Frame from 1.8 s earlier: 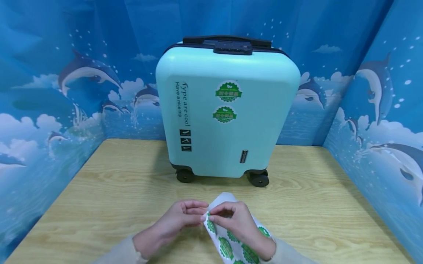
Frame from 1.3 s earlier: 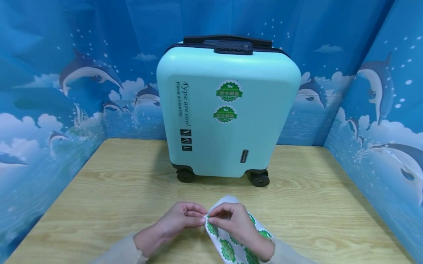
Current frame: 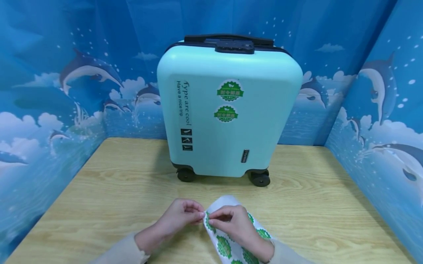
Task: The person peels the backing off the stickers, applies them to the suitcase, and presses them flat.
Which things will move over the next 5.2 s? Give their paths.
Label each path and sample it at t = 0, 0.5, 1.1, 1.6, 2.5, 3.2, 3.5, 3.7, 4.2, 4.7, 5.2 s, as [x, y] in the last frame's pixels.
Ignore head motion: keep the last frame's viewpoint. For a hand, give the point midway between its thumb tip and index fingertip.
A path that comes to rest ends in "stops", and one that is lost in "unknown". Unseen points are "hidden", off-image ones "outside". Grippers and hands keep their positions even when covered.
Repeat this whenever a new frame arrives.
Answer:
white sheet of green stickers: [237, 238] [230, 244] [234, 222] [238, 209] [224, 199] [214, 194] stops
round green sticker: [210, 223] [208, 224] [207, 212] [211, 211] [213, 217] [216, 214] stops
left hand: [204, 215] [205, 214] [199, 208] [203, 212] [207, 214] [209, 216] [209, 217] [209, 217] [209, 216] [203, 214] [198, 215]
right hand: [207, 220] [207, 219] [209, 218] [206, 220] [208, 217] [209, 215] [209, 216] [209, 216] [210, 214] [214, 212] [218, 212]

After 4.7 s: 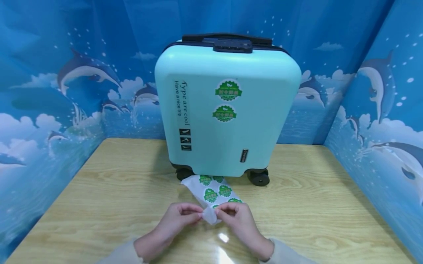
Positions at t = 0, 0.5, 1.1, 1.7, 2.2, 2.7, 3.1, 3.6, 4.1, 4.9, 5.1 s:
white sheet of green stickers: [211, 195] [213, 196] [213, 198] [214, 200] [216, 210] stops
round green sticker: [215, 213] [215, 213] [216, 213] [218, 212] [218, 210] [219, 209] [221, 207] [219, 200] [218, 193] [220, 181] [221, 178]
left hand: [202, 214] [197, 215] [193, 215] [189, 213] [190, 222] [187, 223] [183, 220] [194, 206] [206, 196] [218, 182] [218, 178]
right hand: [213, 212] [217, 212] [222, 211] [226, 210] [226, 208] [227, 207] [229, 206] [227, 199] [227, 192] [226, 179] [228, 177]

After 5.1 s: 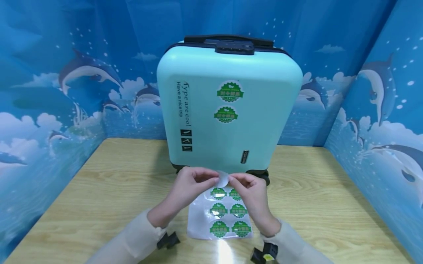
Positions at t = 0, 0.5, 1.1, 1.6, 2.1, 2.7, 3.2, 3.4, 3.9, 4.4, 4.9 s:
round green sticker: [221, 179] [223, 177] [223, 177] [224, 175] [228, 176] [221, 168] [220, 159] [223, 153] [223, 143] [223, 137] [222, 136]
left hand: [219, 179] [222, 175] [223, 174] [225, 176] [223, 176] [212, 166] [211, 158] [214, 152] [214, 142] [213, 137] [213, 136]
right hand: [229, 177] [228, 177] [225, 180] [224, 182] [223, 182] [231, 174] [230, 163] [231, 156] [232, 145] [232, 139] [231, 138]

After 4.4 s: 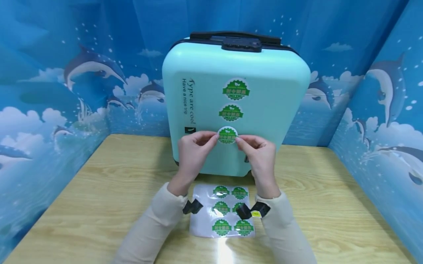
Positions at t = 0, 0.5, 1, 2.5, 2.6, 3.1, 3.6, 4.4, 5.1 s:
left hand: [218, 135] [217, 134] [219, 134] [219, 132] [218, 132] [218, 131] [217, 132] [222, 131] [230, 131]

